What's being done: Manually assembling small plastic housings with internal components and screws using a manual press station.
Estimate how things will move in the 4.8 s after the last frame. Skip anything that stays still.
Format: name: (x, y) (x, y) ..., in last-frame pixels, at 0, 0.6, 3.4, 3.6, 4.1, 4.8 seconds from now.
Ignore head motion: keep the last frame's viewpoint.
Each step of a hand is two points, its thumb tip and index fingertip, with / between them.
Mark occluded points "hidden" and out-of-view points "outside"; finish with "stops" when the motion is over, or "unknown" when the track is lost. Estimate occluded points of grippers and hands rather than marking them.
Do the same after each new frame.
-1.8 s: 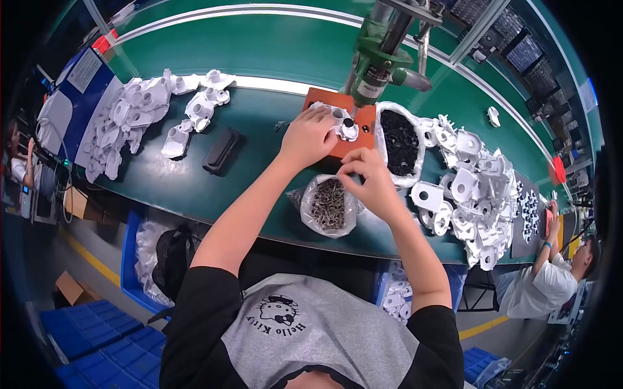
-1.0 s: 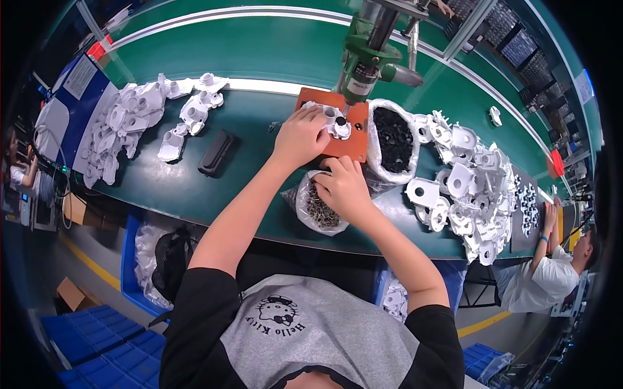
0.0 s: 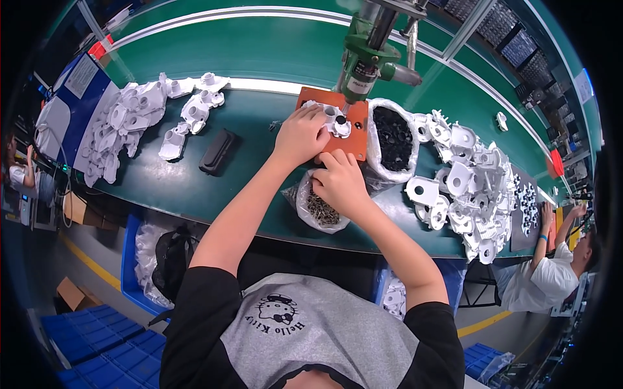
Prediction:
white plastic housing assembly with black insert: hidden (329, 117) (330, 118) (331, 117) (296, 71) (303, 70)
right hand: (318, 181)/(318, 176) (338, 170)/(338, 166) (446, 10)/(426, 6) (443, 45)/(427, 37) (417, 225)/(416, 196) (430, 199)/(426, 189)

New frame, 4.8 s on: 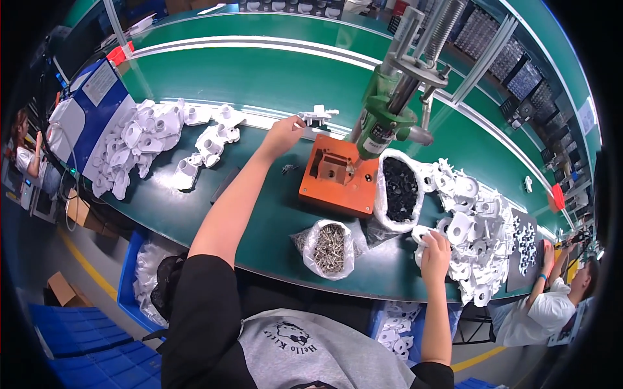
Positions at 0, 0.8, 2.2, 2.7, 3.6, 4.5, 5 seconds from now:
white plastic housing assembly with black insert: (317, 117) (439, 165) stops
white plastic housing with tube socket: (186, 173) (192, 169) (349, 263) (336, 217) (348, 172) (342, 172) (340, 171)
white plastic plate with round hole: (424, 236) (411, 266) (361, 280) (334, 219) (345, 174) stops
small black plastic insert: hidden hidden hidden hidden (399, 219) (353, 169) (350, 169)
left hand: (298, 128)/(302, 128) (190, 156)/(179, 144) (325, 280)/(330, 257) (315, 224)/(309, 218) (335, 177)/(334, 170) stops
right hand: (429, 247)/(426, 238) (413, 264)/(411, 259) (358, 273)/(352, 266) (385, 239)/(385, 237) (391, 213)/(393, 211) (356, 169)/(357, 167) (353, 169)/(357, 167)

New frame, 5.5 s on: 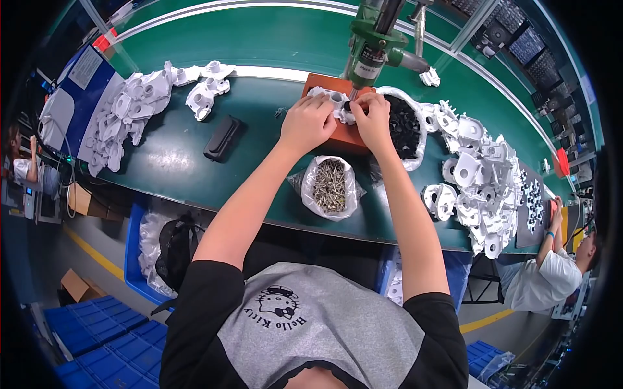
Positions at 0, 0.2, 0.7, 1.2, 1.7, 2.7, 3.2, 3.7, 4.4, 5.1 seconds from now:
small metal screw: hidden hidden hidden hidden hidden (367, 105) (354, 102) (350, 100) hidden hidden
right hand: (351, 105)/(355, 105) (352, 105)/(354, 103) (352, 106)/(358, 102) (356, 143)/(359, 137) (332, 180)/(330, 171) (373, 104)/(372, 105) (356, 103)/(356, 101) (349, 102)/(354, 101) (350, 107)/(353, 97) outside

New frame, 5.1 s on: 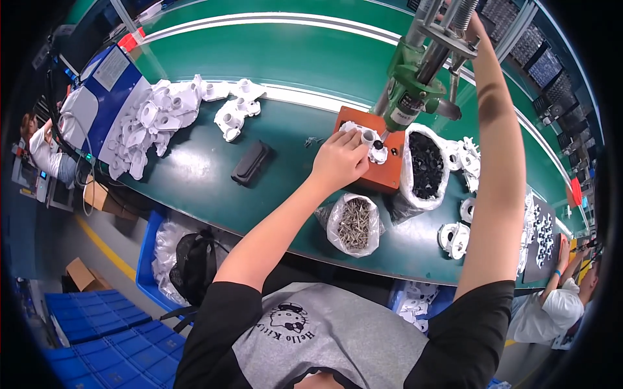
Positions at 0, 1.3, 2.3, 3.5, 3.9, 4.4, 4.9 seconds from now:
white plastic housing with tube socket: (366, 141) (378, 156) (378, 163) (361, 106) stops
white plastic plate with round hole: (367, 144) (379, 159) (377, 168) (360, 111) stops
white plastic housing with tube socket: (230, 121) (230, 121) (230, 121) (226, 127) (241, 150) (329, 226) (376, 256)
white plastic plate with round hole: (458, 240) (458, 240) (458, 240) (456, 245) (457, 244) (455, 249) (391, 259)
metal press lever with red knob: (457, 68) (476, 60) (453, 70) stops
small black plastic insert: (378, 145) (378, 145) (340, 140) hidden hidden hidden hidden
left hand: (361, 154)/(359, 149) (364, 149)/(357, 125) (298, 123)/(299, 113) (227, 122)/(215, 118) (235, 154)/(228, 148) (314, 241)/(311, 222) (360, 270)/(362, 250)
right hand: (465, 4)/(456, 6) (492, 41)/(471, 30) (431, 247)/(442, 235) (444, 255)/(458, 243) (447, 245)/(463, 241) (446, 258)/(461, 247) (386, 270)/(389, 239)

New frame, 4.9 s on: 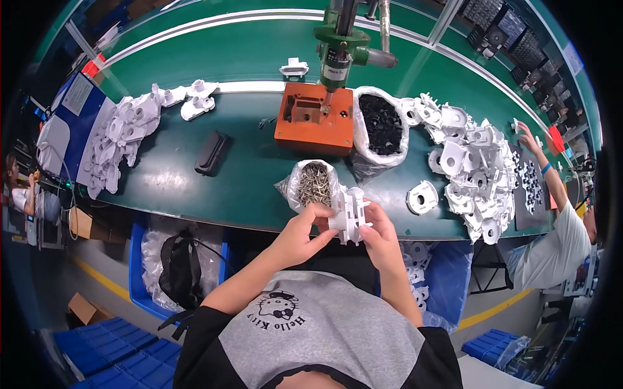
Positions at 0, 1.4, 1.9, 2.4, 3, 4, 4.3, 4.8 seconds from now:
white plastic housing with tube socket: (344, 217) (342, 219) (346, 221) (346, 224) (358, 227) (315, 108) stops
white plastic plate with round hole: (356, 215) (352, 216) (354, 218) (357, 219) (361, 231) (317, 112) stops
left hand: (332, 235)/(329, 214) (336, 237)/(331, 221) (338, 240)/(334, 224) (340, 243)/(341, 217) (336, 237)/(353, 217) (306, 117)/(304, 108) (310, 118)/(305, 110) (303, 119)/(302, 114)
right hand: (355, 229)/(355, 198) (353, 228)/(351, 204) (355, 229)/(353, 205) (360, 226)/(349, 209) (373, 210)/(346, 210) (386, 148)/(385, 137) (384, 148)/(383, 141) (380, 145)/(382, 143)

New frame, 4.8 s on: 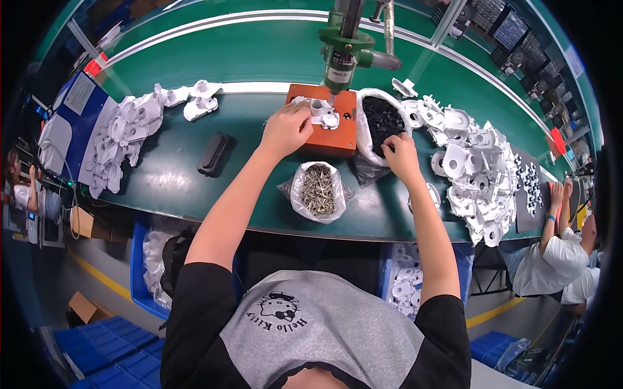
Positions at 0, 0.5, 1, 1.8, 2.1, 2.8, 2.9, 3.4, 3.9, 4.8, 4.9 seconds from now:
small black plastic insert: hidden hidden (389, 148) (341, 109) (329, 112) stops
right hand: (384, 147)/(386, 145) (381, 149)/(385, 146) (381, 149)/(387, 149) (348, 109)/(348, 105) (336, 114)/(337, 108) (334, 125)/(332, 115) (334, 126)/(331, 115) (389, 120)/(388, 119) (329, 183)/(327, 177) (319, 186)/(322, 183) (318, 186)/(321, 183)

